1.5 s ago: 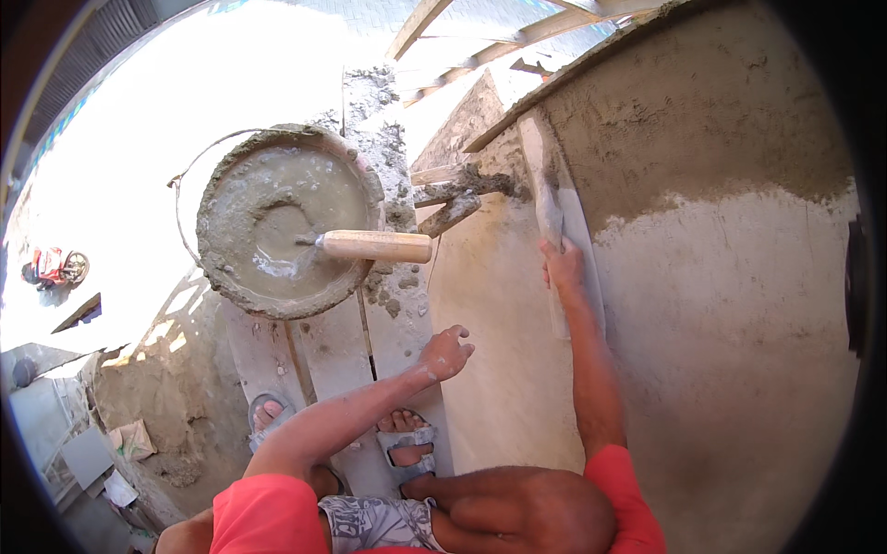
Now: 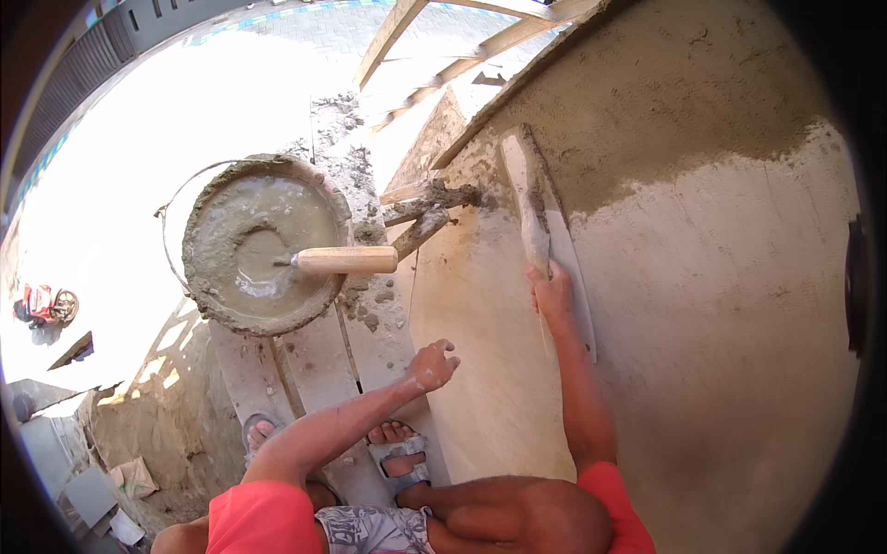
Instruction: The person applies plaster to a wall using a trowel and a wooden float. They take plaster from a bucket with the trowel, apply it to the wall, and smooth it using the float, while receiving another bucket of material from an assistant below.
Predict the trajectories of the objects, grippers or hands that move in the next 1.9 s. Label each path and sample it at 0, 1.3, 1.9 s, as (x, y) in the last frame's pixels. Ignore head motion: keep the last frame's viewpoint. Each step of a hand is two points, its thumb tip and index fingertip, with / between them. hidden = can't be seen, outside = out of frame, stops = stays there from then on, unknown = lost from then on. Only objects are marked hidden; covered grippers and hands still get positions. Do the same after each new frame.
long wooden plastering float: (549, 242) (569, 285) (584, 305)
left hand: (456, 359)/(448, 345) (496, 347)/(488, 332) (575, 340)/(554, 306)
right hand: (533, 267)/(538, 265) (546, 329)/(547, 327) (560, 354)/(560, 351)

